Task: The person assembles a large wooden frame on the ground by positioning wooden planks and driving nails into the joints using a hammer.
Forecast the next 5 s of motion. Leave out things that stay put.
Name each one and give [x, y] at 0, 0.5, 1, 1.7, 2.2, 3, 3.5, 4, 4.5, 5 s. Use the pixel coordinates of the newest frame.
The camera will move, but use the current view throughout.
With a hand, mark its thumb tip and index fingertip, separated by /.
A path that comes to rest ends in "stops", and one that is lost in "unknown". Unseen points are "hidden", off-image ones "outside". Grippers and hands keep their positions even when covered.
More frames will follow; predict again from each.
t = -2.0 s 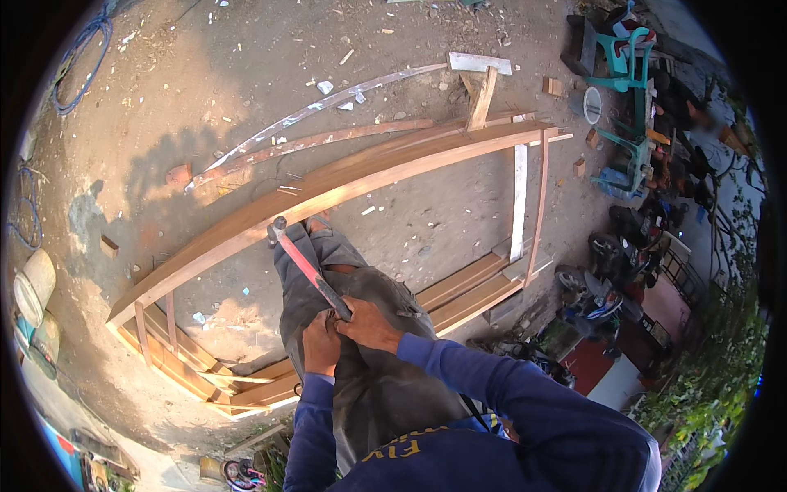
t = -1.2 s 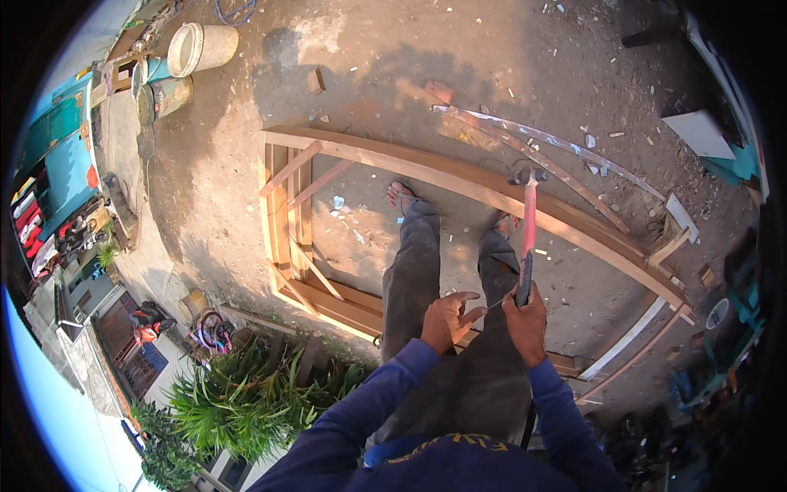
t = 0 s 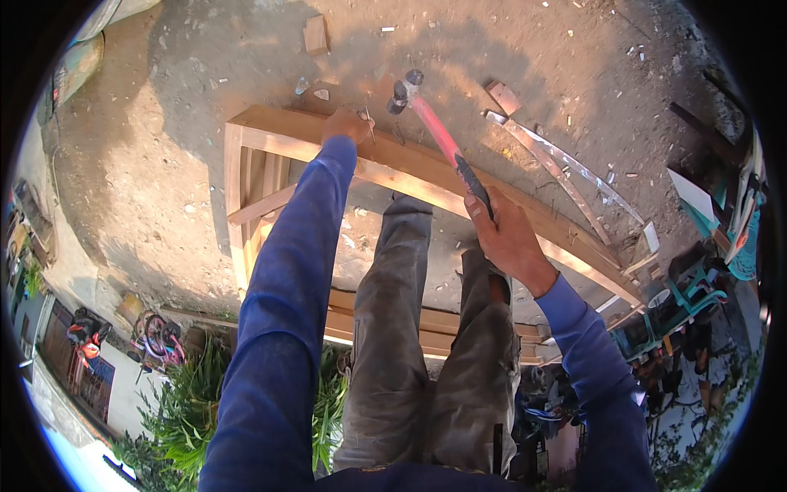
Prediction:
red-handled hammer: [443, 139] [418, 78] [417, 71] [412, 94] [397, 69] outside outside outside [450, 143] [428, 133]
long steel nail: hidden hidden hidden hidden [220, 129] [227, 138] [229, 136] [230, 132] [274, 189] [337, 184]
left hand: [370, 121]/[364, 123] [377, 121]/[365, 121] [376, 120]/[366, 121] [374, 123]/[363, 126] [221, 108]/[229, 126] [223, 121]/[239, 136] [225, 118]/[240, 134] [228, 115]/[242, 133] [253, 160]/[264, 157] [318, 168]/[322, 169]
right hand: [472, 200]/[480, 204] [460, 126]/[477, 143] [454, 117]/[471, 135] [441, 114]/[462, 130] [435, 87]/[454, 105] outside outside/[446, 21] [434, 64]/[460, 85] [433, 183]/[425, 203] [424, 178]/[417, 201]

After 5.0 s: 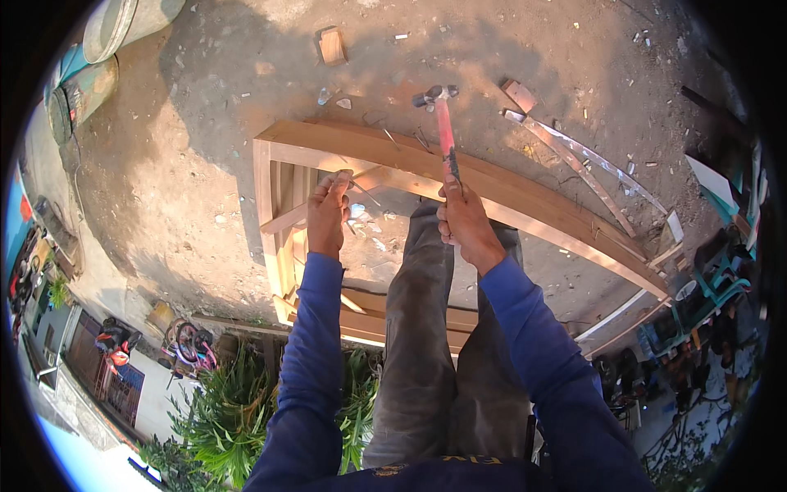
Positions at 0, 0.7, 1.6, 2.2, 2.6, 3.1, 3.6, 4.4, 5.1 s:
red-handled hammer: [445, 135] [450, 155] [418, 114] outside [317, 16] [340, 30] [417, 114] outside [387, 143]
long steel nail: [362, 189] [381, 135] [392, 144] stops
left hand: [342, 175]/[346, 175] [385, 126]/[382, 126] [392, 132]/[389, 130] [328, 138]/[313, 133] [305, 153]/[269, 158] [304, 150]/[268, 157] [299, 150]/[259, 156] [307, 152]/[264, 154] [311, 147]/[266, 149]
right hand: [445, 179]/[440, 202] [472, 209]/[475, 223] [461, 157]/[484, 163] [410, 3]/[451, 36] [387, 50]/[426, 77] [405, 60]/[439, 91] [457, 137]/[482, 158] [288, 25]/[348, 33] [421, 142]/[453, 145]

